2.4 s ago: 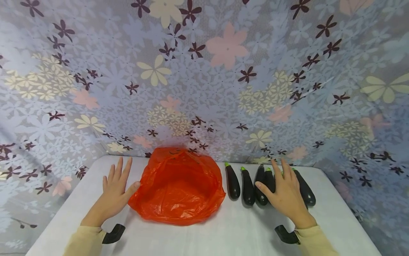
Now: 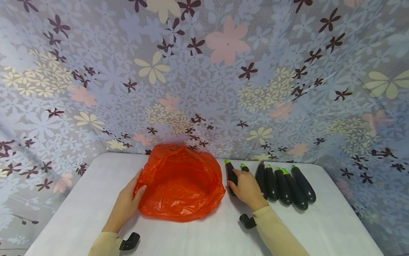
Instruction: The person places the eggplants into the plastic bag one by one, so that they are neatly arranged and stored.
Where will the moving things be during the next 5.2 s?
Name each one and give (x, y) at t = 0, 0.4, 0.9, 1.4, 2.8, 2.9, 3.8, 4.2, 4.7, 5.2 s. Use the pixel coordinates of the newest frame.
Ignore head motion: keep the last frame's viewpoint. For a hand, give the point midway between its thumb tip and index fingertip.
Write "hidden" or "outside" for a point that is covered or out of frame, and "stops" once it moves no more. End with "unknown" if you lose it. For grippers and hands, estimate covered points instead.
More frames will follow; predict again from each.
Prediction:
dark purple eggplant with green stem: (231, 178) (231, 178) (230, 177) (231, 174) (221, 177) (219, 179) (196, 190) (189, 195) (183, 196) (177, 194)
right hand: (236, 175) (235, 176) (235, 175) (237, 171) (228, 177) (226, 178) (204, 190) (196, 194) (190, 194) (185, 191)

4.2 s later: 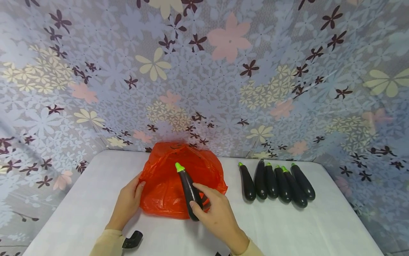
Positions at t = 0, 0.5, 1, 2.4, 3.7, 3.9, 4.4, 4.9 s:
dark purple eggplant with green stem: (190, 193) (184, 193) (178, 191) (170, 182) (165, 182) (164, 183) (154, 185) (154, 185)
right hand: (197, 192) (190, 192) (185, 189) (178, 177) (172, 179) (171, 180) (175, 178) (178, 178)

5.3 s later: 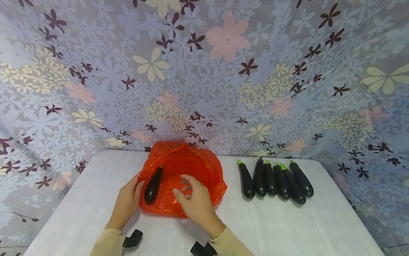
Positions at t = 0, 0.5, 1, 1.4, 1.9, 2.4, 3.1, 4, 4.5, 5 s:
dark purple eggplant with green stem: (247, 180) (247, 180) (247, 180) (247, 180) (247, 180) (247, 180) (244, 179) (243, 175) (240, 174) (239, 177)
right hand: (182, 181) (197, 182) (214, 173) (229, 168) (240, 166) (248, 165) (246, 170) (248, 177) (246, 172) (246, 171)

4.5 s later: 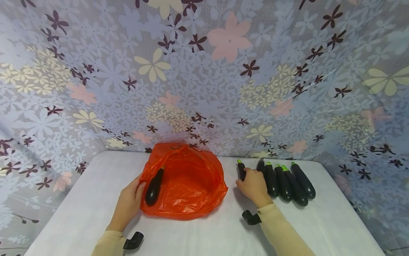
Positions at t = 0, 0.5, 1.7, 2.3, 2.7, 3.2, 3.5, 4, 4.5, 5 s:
dark purple eggplant with green stem: (243, 176) (242, 178) (239, 182) (237, 185) (227, 189) (213, 195) (204, 196) (195, 196) (187, 193) (180, 190)
right hand: (247, 174) (247, 172) (245, 176) (242, 177) (233, 182) (218, 187) (208, 188) (199, 188) (193, 184) (186, 181)

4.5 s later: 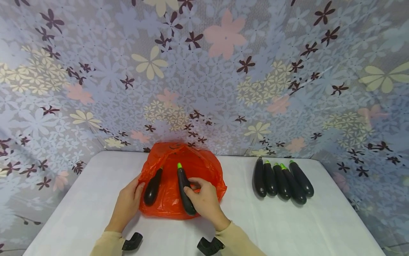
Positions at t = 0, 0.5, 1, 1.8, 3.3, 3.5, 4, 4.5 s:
dark purple eggplant with green stem: (185, 190) (178, 187) (171, 187) (170, 187) (179, 187) stops
right hand: (191, 182) (185, 179) (179, 180) (177, 180) (179, 179) (181, 181) (194, 185) (216, 184)

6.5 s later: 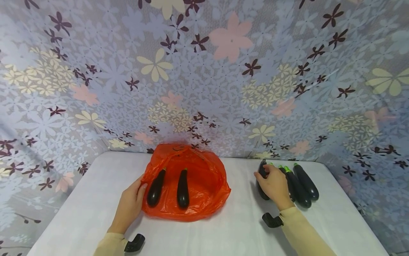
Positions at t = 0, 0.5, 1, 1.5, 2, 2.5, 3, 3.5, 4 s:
dark purple eggplant: (262, 179) (261, 177) (261, 176) (255, 178) (253, 178) (252, 178) (249, 181) (247, 183) (244, 187)
right hand: (265, 169) (262, 174) (265, 176) (261, 175) (260, 175) (260, 174) (257, 174) (255, 176) (252, 178)

